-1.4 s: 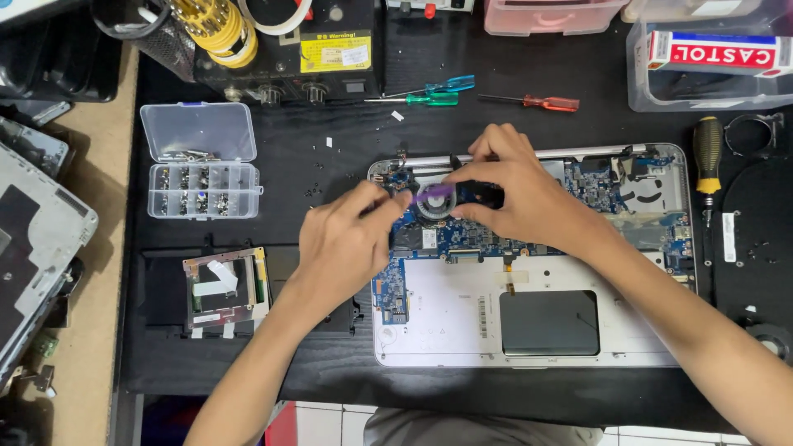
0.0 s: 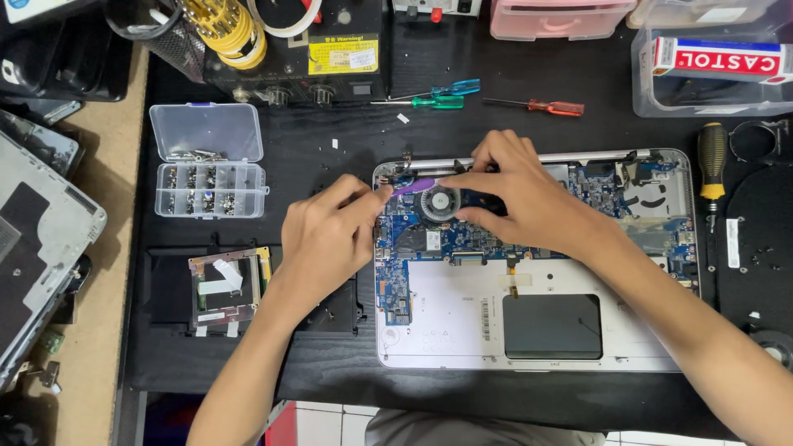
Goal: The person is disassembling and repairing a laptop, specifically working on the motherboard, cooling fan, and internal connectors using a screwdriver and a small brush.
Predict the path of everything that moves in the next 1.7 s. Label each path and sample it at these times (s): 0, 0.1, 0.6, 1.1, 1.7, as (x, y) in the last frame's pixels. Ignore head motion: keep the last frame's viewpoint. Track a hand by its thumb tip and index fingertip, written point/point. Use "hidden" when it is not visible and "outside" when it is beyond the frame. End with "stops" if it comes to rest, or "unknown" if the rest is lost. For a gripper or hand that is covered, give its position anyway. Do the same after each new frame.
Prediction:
purple toothbrush: (410, 188) (414, 196) (417, 218) (418, 216) (405, 191)
left hand: (366, 209)/(391, 206) (369, 213)/(393, 216) (383, 225)/(394, 239) (388, 224)/(388, 243) (377, 208)/(391, 208)

